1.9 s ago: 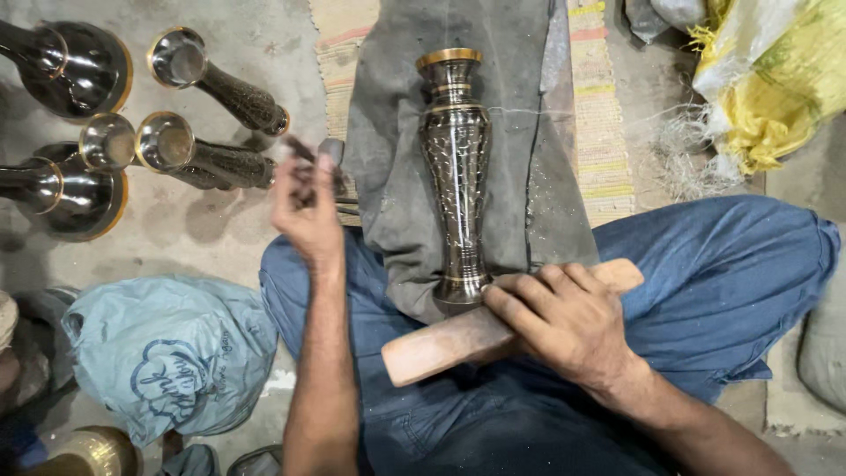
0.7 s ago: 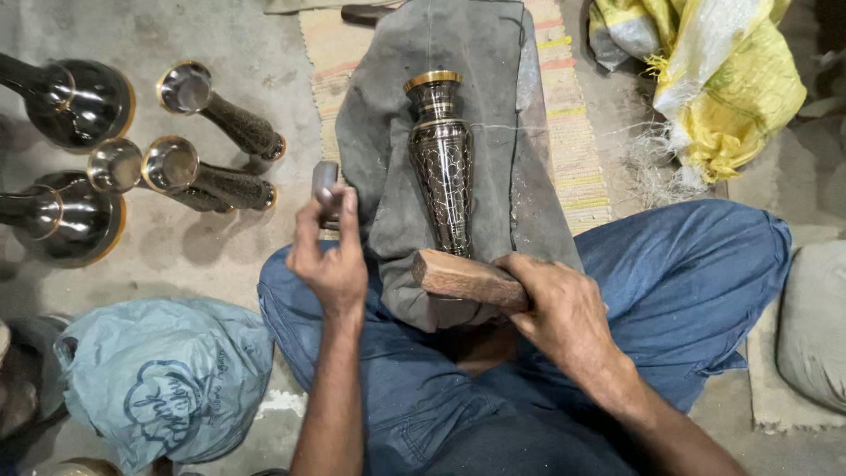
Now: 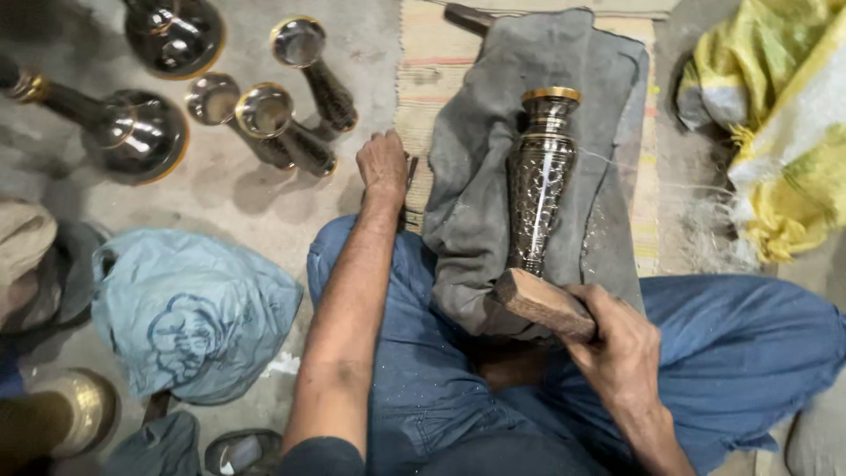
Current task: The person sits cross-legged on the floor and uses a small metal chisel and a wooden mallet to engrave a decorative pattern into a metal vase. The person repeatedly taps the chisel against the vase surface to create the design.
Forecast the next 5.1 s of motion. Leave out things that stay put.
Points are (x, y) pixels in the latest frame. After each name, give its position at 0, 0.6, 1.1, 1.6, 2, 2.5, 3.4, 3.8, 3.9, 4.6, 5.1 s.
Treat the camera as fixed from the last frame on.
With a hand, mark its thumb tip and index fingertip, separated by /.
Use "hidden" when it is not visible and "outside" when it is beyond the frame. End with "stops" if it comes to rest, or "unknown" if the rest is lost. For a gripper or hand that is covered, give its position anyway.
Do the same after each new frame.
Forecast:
wooden mallet block: (562, 313) (570, 331) (557, 347) (532, 342) (533, 348) (684, 211) (720, 195) (671, 209) (706, 197) (653, 223) (646, 210)
small metal chisel: (385, 154) (400, 125) (516, 200) (511, 185) (533, 191) (559, 205) (567, 206) (565, 207) (566, 207) hidden hidden
engraved black vase with gold rim: (541, 192) (541, 192) (549, 192) (553, 191) stops
left hand: (406, 142)/(404, 136) (436, 121)/(418, 99) (523, 204)/(509, 169) (523, 198)/(512, 164) (542, 219)/(543, 186) (553, 227)/(563, 191) (557, 230)/(568, 190) (552, 228)/(564, 192) (551, 229)/(563, 193) (551, 233)/(567, 198) (539, 234)/(557, 205)
right hand: (559, 323)/(570, 292) (568, 334)/(570, 299) (538, 354)/(547, 309) (512, 342)/(505, 321) (518, 343)/(506, 314) (645, 238)/(684, 216) (679, 214)/(701, 212) (667, 219)/(703, 196) (667, 223)/(699, 202) (671, 231)/(690, 223) (645, 220)/(682, 180)

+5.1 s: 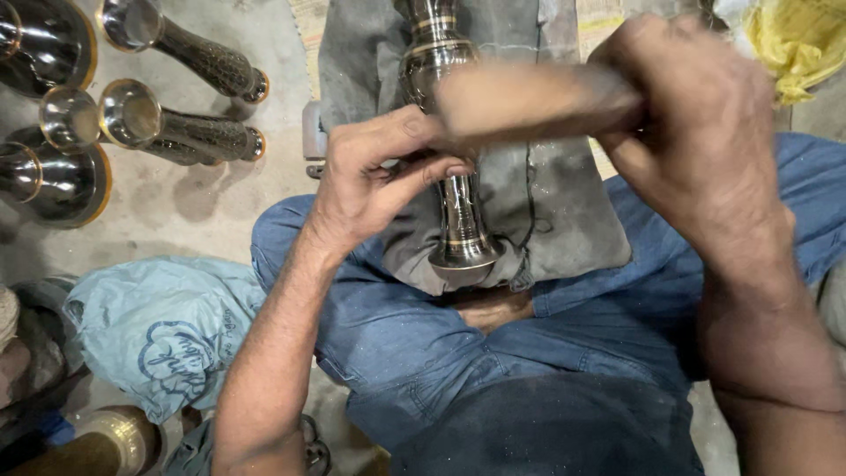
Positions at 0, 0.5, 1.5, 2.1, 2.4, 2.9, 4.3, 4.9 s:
wooden mallet block: (568, 100) (457, 9) (539, 44) (554, 14) (514, 72) (529, 46) (579, 11) outside
small metal chisel: hidden (413, 125) hidden (453, 128) (452, 129) (451, 131) (453, 112) (454, 112)
engraved black vase with gold rim: (444, 119) (448, 125) (481, 102) stops
left hand: (454, 168)/(460, 127) (426, 141)/(406, 95) (458, 155)/(443, 111) (460, 156)/(448, 117) (459, 158)/(448, 114) (456, 162)/(448, 120) (462, 148)/(443, 107) (462, 146)/(447, 108)
right hand: (573, 114)/(602, 44) (441, 109)/outside (543, 45)/(576, 9) (547, 74)/(556, 24) (549, 66)/(557, 26) (537, 80)/(546, 20) (582, 8)/outside (562, 69)/(562, 18)

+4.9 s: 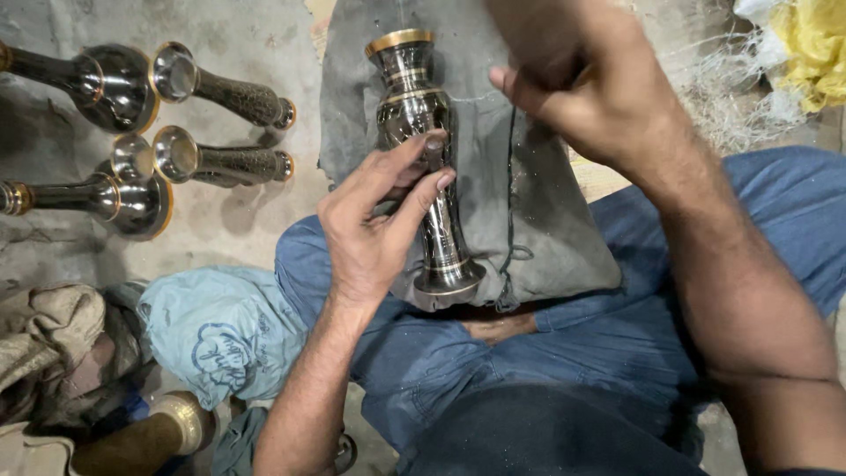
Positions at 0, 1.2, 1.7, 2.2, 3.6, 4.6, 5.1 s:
wooden mallet block: (549, 37) (493, 104) (495, 87) (476, 73) (495, 94) (506, 60) (481, 109)
small metal chisel: (432, 151) hidden (435, 155) (412, 156) hidden (422, 155) (423, 156)
left hand: (442, 180)/(424, 148) (445, 185)/(428, 144) (440, 190)/(427, 151) (429, 180)/(404, 155) (437, 179)/(418, 142) stops
right hand: (539, 102)/(526, 60) (515, 92)/(515, 59) (516, 109)/(516, 58) (533, 61)/(519, 33) (512, 92)/(519, 52) (513, 98)/(509, 59) (511, 100)/(509, 61)

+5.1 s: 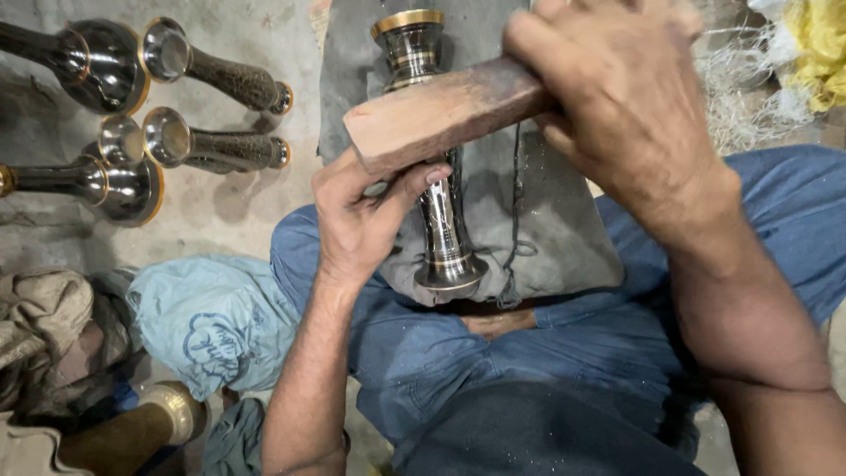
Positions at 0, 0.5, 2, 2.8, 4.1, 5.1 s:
wooden mallet block: (496, 95) (499, 69) (424, 30) (464, 119) (478, 84) (487, 6)
small metal chisel: (431, 145) (432, 146) (401, 164) hidden hidden (412, 154)
engraved black vase with gold rim: (431, 161) (431, 161) (423, 151) (431, 141) stops
left hand: (437, 172)/(426, 135) (436, 173)/(427, 135) (419, 172)/(383, 142) (429, 184)/(403, 175) (432, 165)/(399, 154) (437, 161)/(405, 143)
right hand: (527, 87)/(529, 44) (518, 78)/(521, 35) (438, 128)/(424, 10) (535, 50)/(530, 38) (557, 58)/(563, 9) (562, 42)/(573, 24)

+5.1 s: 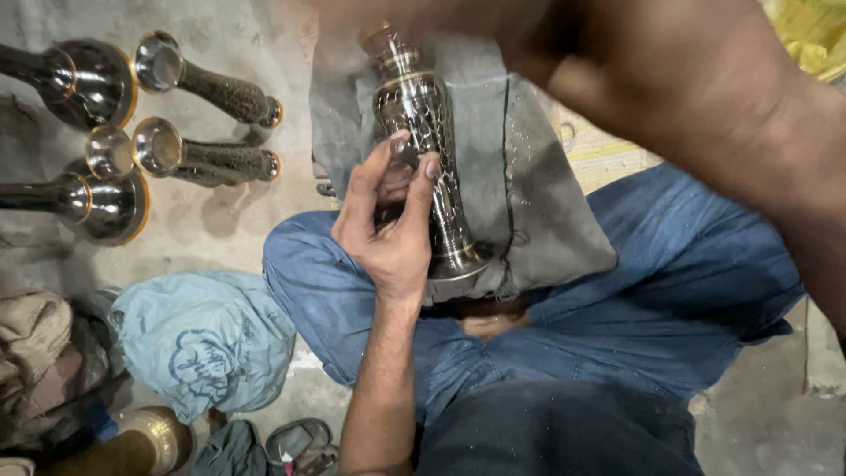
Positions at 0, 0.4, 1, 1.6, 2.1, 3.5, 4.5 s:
wooden mallet block: (476, 16) (462, 51) (455, 45) (470, 78) (492, 30) hidden (437, 85)
small metal chisel: (406, 157) (405, 159) (406, 154) (404, 158) (410, 142) (393, 174) (398, 173)
left hand: (430, 164)/(400, 147) (430, 167)/(394, 141) (428, 165)/(399, 149) (432, 163)/(403, 142) (433, 163)/(405, 136) (422, 177)/(387, 161) (426, 179)/(392, 155)
right hand: (544, 48)/(554, 31) (520, 80)/(542, 35) (537, 65)/(539, 33) stops

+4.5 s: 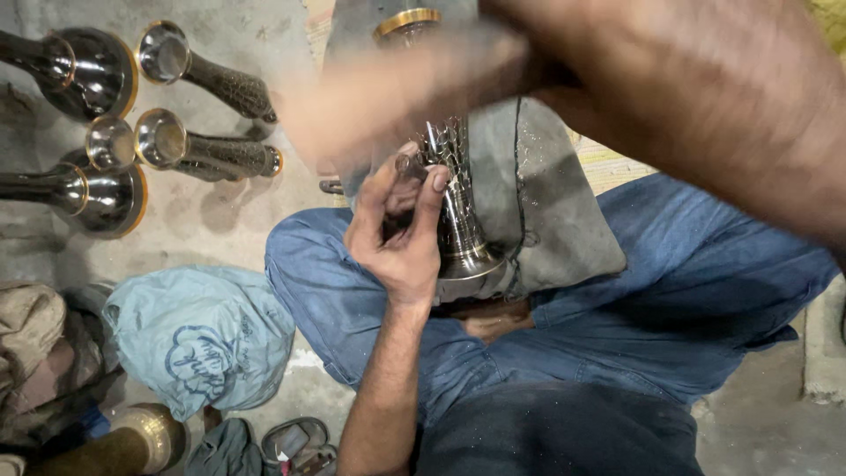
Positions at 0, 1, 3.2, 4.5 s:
wooden mallet block: (456, 82) (505, 99) (480, 45) (537, 37)
small metal chisel: (410, 171) hidden (421, 158) (427, 146)
left hand: (437, 177)/(404, 152) (444, 176)/(416, 161) (444, 172)/(418, 147) (445, 173)/(419, 138)
right hand: (539, 91)/(528, 23) (564, 67)/(563, 47) (550, 68)/(540, 35) (552, 86)/(555, 65)

